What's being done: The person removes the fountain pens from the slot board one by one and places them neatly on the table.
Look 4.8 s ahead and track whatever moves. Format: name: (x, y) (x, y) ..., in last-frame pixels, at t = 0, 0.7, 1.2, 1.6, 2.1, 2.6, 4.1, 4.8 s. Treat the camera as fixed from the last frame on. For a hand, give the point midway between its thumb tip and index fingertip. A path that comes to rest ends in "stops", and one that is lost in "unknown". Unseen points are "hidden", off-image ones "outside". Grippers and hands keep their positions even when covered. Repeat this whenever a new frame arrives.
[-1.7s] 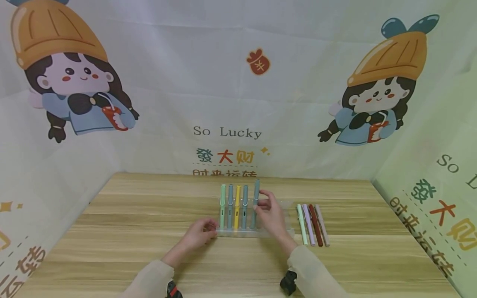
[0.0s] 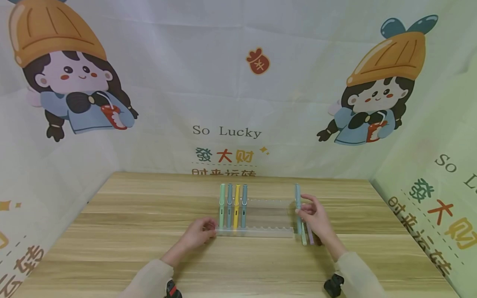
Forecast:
teal fountain pen: (299, 209) (320, 217) (328, 221) (330, 225) (329, 226) (328, 226) hidden (327, 225)
right hand: (289, 199) (308, 205) (317, 210) (316, 214) (315, 215) (315, 214) (289, 207) (266, 205)

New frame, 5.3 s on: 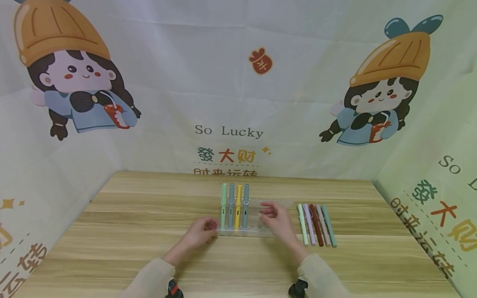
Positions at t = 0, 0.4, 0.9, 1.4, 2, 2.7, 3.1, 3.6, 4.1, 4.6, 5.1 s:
teal fountain pen: (246, 206) (246, 206) (246, 206) (245, 206) (248, 204) (263, 205) (272, 207) (287, 209) (303, 213) (320, 217) (334, 221)
right hand: (254, 206) (247, 203) (243, 200) (241, 200) (245, 194) (256, 196) (265, 198) (278, 199) (293, 203) (308, 206) (321, 210)

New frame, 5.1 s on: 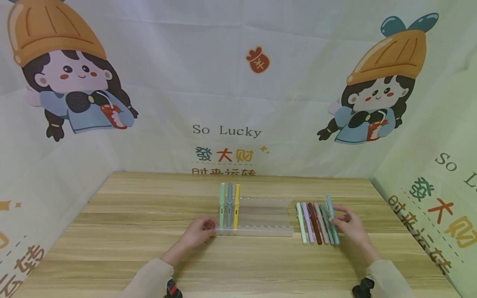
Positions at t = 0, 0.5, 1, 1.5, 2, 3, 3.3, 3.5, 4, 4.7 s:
right hand: (319, 208) (322, 214) (321, 215) (322, 214) (314, 210) (278, 210) (266, 207) (258, 205) (243, 202) (233, 201)

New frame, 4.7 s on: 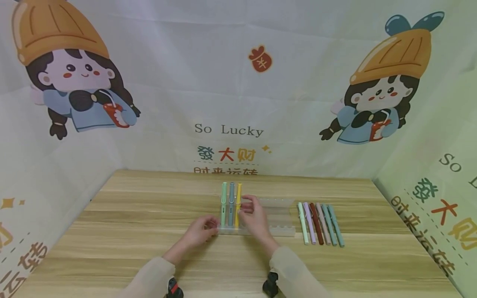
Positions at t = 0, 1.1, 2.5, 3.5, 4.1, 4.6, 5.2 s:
yellow fountain pen: (238, 205) (242, 201) (289, 209) (322, 213) (340, 220) (345, 224) (344, 225)
right hand: (235, 200) (238, 194) (278, 199) (309, 202) (325, 208) (330, 213) (330, 215)

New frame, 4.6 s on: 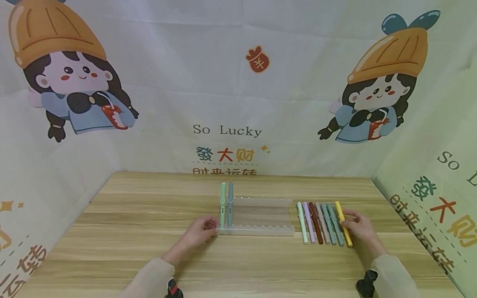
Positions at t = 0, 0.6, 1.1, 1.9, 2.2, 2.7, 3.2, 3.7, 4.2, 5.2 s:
right hand: (329, 212) (329, 214) (329, 213) (308, 208) (299, 209) (283, 208) (264, 204) (250, 202) (239, 200) (228, 197)

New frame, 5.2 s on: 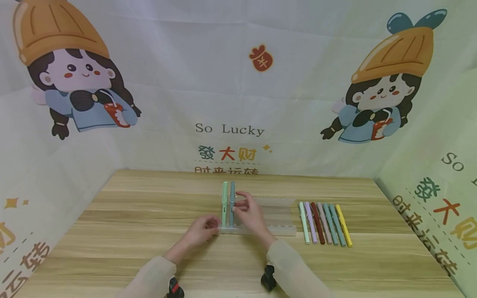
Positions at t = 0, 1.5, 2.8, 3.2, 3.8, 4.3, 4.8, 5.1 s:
blue-gray fountain pen: (232, 204) (243, 202) (281, 210) (295, 211) (316, 215) (335, 218) (353, 223) (356, 225)
right hand: (230, 196) (240, 193) (273, 198) (287, 199) (306, 203) (322, 205) (339, 209) (341, 214)

